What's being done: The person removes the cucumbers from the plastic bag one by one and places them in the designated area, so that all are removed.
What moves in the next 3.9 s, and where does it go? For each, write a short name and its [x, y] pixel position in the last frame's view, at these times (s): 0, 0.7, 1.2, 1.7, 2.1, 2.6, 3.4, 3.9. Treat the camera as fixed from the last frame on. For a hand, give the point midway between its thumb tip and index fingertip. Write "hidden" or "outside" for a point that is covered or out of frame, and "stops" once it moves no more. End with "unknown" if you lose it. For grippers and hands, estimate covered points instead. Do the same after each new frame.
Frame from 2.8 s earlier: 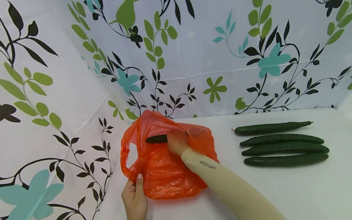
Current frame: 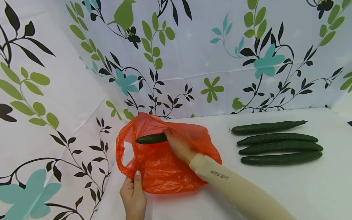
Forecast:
red plastic bag: [165, 157] [166, 157] [169, 159] [171, 157] [167, 154] [170, 153] [177, 157] [180, 163]
dark green cucumber: [166, 137] [164, 137] [163, 141] [171, 133] [192, 127] [221, 129] [286, 111] [308, 111]
right hand: [161, 132] [160, 136] [155, 138] [163, 133] [183, 129] [215, 130] [272, 117] [305, 105]

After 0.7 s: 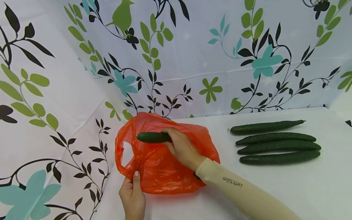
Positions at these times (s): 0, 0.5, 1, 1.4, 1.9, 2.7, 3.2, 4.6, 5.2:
red plastic bag: [164, 157] [168, 160] [170, 158] [165, 155] [169, 154] [176, 157] [179, 163] [175, 172] [173, 172]
dark green cucumber: [163, 137] [160, 142] [168, 133] [188, 126] [218, 129] [283, 111] [305, 111] [287, 158] [291, 168]
left hand: [134, 167] [134, 166] [133, 166] [132, 167] [131, 167] [132, 166] [132, 167] [123, 167] [122, 167]
right hand: [159, 137] [154, 139] [162, 133] [181, 130] [213, 131] [269, 117] [301, 105] [275, 159] [279, 169]

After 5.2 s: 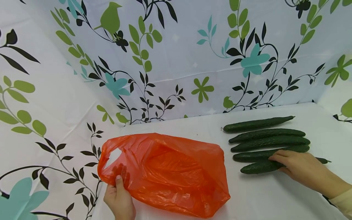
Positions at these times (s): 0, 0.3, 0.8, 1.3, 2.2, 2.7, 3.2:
red plastic bag: [167, 173] [166, 174] [165, 174] [165, 173] [165, 172] [167, 169] [160, 167]
left hand: [115, 170] [112, 170] [111, 170] [111, 167] [113, 167] [114, 164] [107, 162]
right hand: [271, 165] [271, 165] [269, 166] [269, 167] [268, 167] [267, 168] [262, 159]

